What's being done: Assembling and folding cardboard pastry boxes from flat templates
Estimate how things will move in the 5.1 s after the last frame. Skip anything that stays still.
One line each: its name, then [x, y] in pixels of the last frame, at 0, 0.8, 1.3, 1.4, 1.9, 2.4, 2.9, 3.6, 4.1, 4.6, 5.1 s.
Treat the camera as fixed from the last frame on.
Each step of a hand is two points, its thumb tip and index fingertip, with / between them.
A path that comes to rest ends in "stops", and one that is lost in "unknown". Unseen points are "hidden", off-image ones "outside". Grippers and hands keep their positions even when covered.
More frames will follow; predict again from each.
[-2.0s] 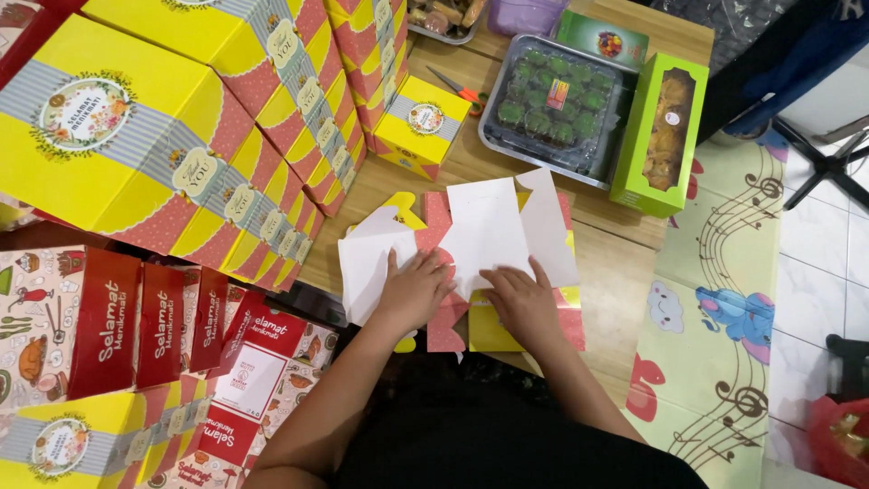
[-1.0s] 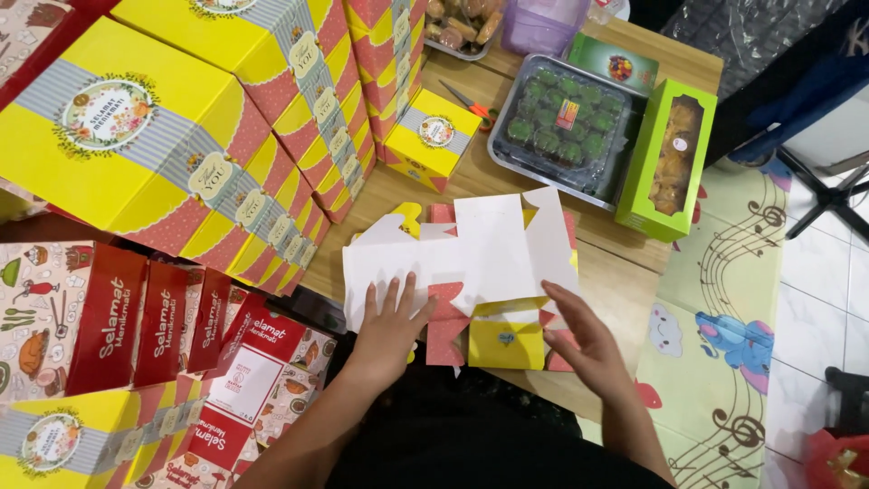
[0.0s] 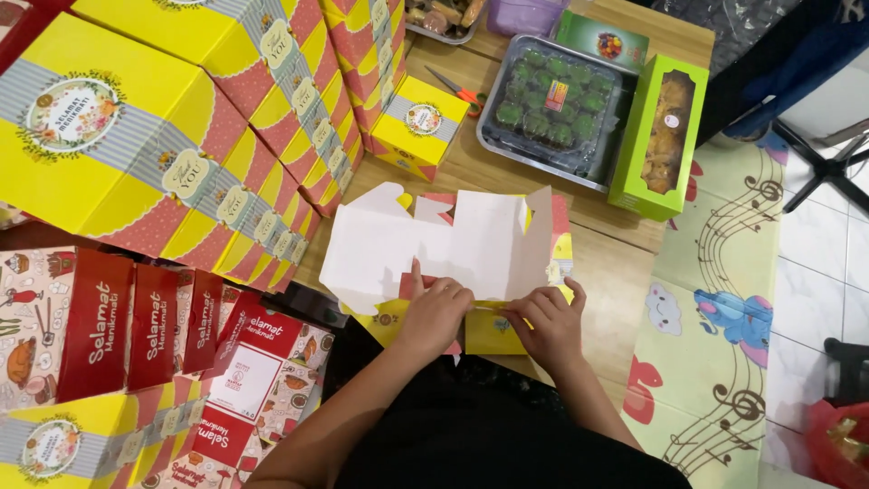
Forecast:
yellow and pink cardboard pastry box: [455, 251] [452, 252] [447, 251] [448, 248] [450, 246] [454, 245] [450, 245] [452, 246] [469, 251] stops
left hand: [467, 306]/[467, 305] [439, 301]/[427, 258] [452, 297]/[450, 299] [456, 293]/[455, 296] [461, 296]/[460, 295] [475, 298]/[481, 292] [454, 291]/[452, 289] [490, 315]/[486, 295] [480, 342]/[460, 327] [420, 315]/[430, 313] [417, 321]/[430, 318]
right hand: [508, 308]/[510, 308] [492, 304]/[494, 302] [485, 302]/[488, 306] [487, 299]/[491, 304] [483, 300]/[490, 307] [486, 299]/[488, 297] [482, 296]/[485, 301] [490, 308]/[490, 305] [556, 277]/[546, 270] [511, 360]/[507, 331] [458, 333]/[459, 300]

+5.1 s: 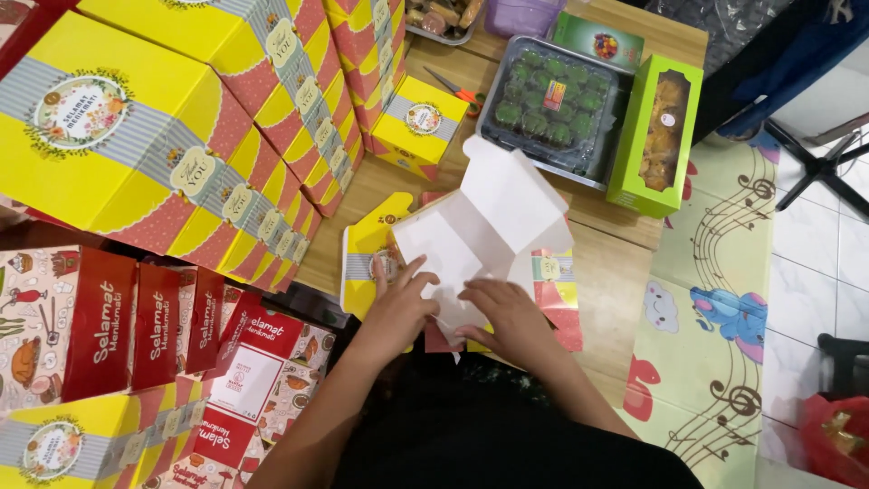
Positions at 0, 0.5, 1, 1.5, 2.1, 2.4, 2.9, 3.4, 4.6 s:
left hand: [418, 320]/[431, 317] [394, 303]/[404, 299] [445, 328]/[399, 291] [404, 313]/[434, 273] [404, 307]/[431, 284] [429, 283]/[432, 281] [437, 283]/[432, 279] [441, 289]/[442, 266] [435, 286]/[426, 287]
right hand: [459, 331]/[460, 298] [514, 271]/[484, 265] [530, 274]/[495, 269] [494, 288]/[491, 291] [485, 293]/[482, 295] [500, 278]/[497, 283] [488, 286]/[492, 286] [463, 282]/[463, 272] [460, 282]/[464, 285]

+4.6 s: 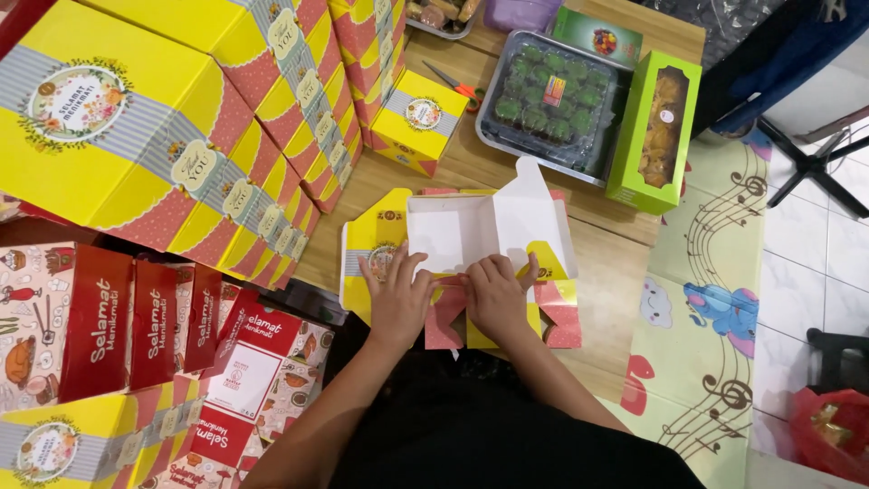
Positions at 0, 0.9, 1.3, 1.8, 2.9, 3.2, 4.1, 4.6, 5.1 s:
yellow and pink cardboard pastry box: [482, 239] [449, 255] [453, 250] [451, 241] [458, 256] stops
left hand: [436, 281]/[427, 283] [427, 270]/[396, 234] [411, 240]/[407, 224] [410, 226]/[408, 209] [395, 257]/[416, 224] [406, 259]/[414, 213] [400, 278]/[413, 229] [398, 272]/[411, 225] [423, 288]/[408, 226]
right hand: [463, 277]/[466, 281] [520, 285]/[520, 263] [504, 259]/[504, 238] [487, 254]/[499, 227] [517, 259]/[493, 235] [511, 265]/[498, 231] [493, 280]/[495, 233] stops

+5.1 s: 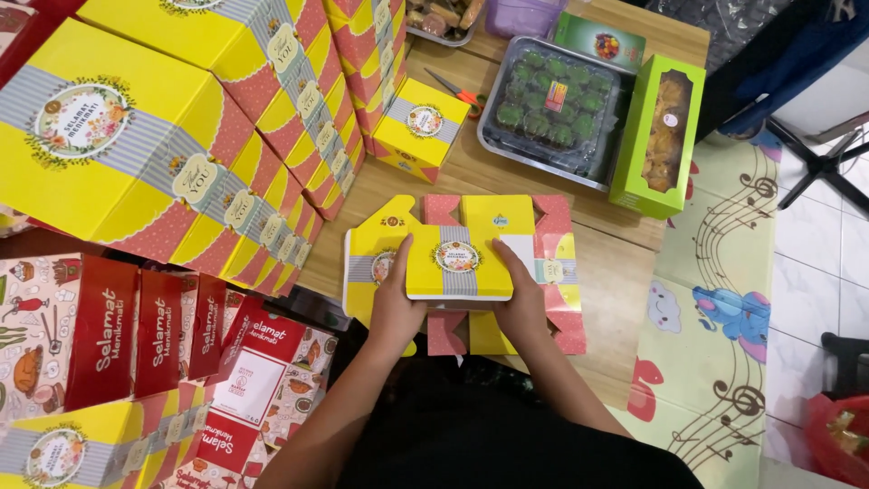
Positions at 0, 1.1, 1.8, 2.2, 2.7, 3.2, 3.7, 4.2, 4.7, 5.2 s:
yellow and pink cardboard pastry box: [458, 266] [457, 268] [455, 269] [456, 269] [458, 255] [426, 112] stops
left hand: [424, 297]/[409, 236] [416, 301]/[417, 252] [428, 310]/[434, 285] [436, 316]/[430, 283] [445, 316]/[419, 240] [444, 168]/[391, 117] [448, 149]/[387, 112] [447, 200]/[405, 157] [404, 285]/[374, 252] [401, 285]/[374, 252]
right hand: [493, 291]/[495, 242] [520, 298]/[509, 256] [493, 304]/[481, 288] [495, 302]/[479, 292] [529, 288]/[528, 267] [505, 292]/[492, 280] [503, 292]/[489, 287] [500, 292]/[502, 268] [546, 286]/[575, 270] [550, 284]/[585, 267]

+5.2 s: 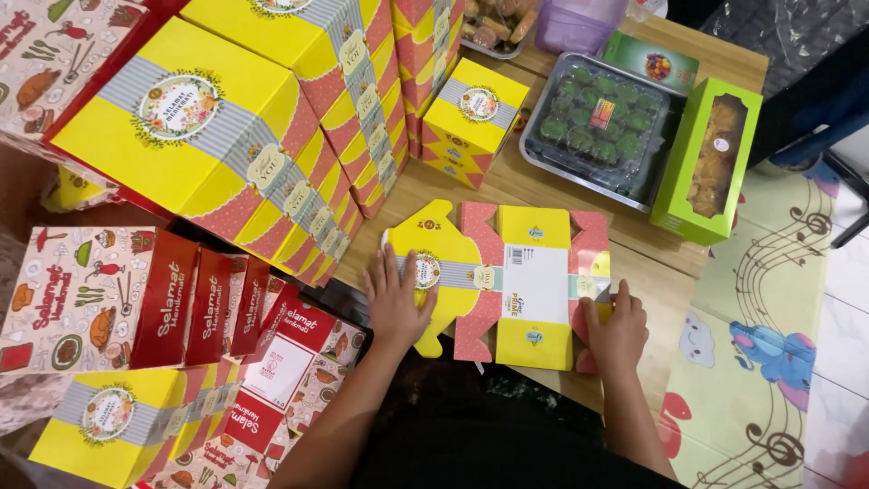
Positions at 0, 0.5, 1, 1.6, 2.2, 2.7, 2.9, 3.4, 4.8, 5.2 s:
yellow and pink cardboard box template: [494, 280] [496, 280] [517, 278] [535, 294] [496, 292] [504, 291] [505, 292] [504, 292] [512, 275] [512, 272]
left hand: [435, 286]/[412, 251] [435, 287]/[412, 251] [411, 269]/[377, 240] [384, 272]/[375, 274] [373, 272]/[356, 242] [455, 282]/[460, 240] [492, 286]/[485, 249] [493, 291]/[479, 255] [482, 318]/[497, 297] [481, 306]/[491, 288]
right hand: [585, 299]/[622, 285] [594, 297]/[621, 284] [638, 290]/[643, 277] [689, 327]/[688, 315] [607, 312]/[615, 286] [567, 291]/[555, 255] [519, 294]/[525, 262] [518, 300]/[519, 268] [516, 315]/[509, 298] [513, 312]/[508, 296]

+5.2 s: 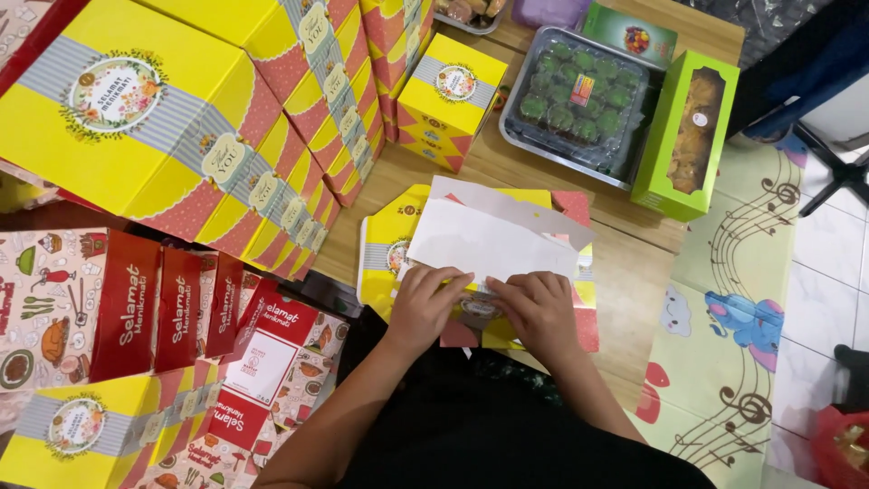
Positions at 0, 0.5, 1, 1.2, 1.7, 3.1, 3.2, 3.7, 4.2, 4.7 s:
yellow and pink cardboard box template: [493, 255] [485, 238] [489, 252] [498, 271] [482, 266] [444, 247] [440, 248] [444, 247] [443, 238] [448, 234]
left hand: [463, 292]/[473, 273] [451, 294]/[463, 294] [434, 295]/[446, 291] [450, 309]/[448, 316] [369, 271]/[392, 245] [490, 284]/[490, 280] [489, 288]/[492, 277] [431, 348]/[452, 267] [435, 293]/[434, 291] [479, 278]/[474, 276]
right hand: [496, 297]/[490, 280] [498, 298]/[501, 296] [484, 334]/[487, 321] [480, 334]/[471, 323] [612, 309]/[565, 290] [524, 276]/[520, 276] [517, 280]/[515, 282] [526, 277]/[525, 280] [511, 278]/[513, 281] [494, 285]/[497, 288]

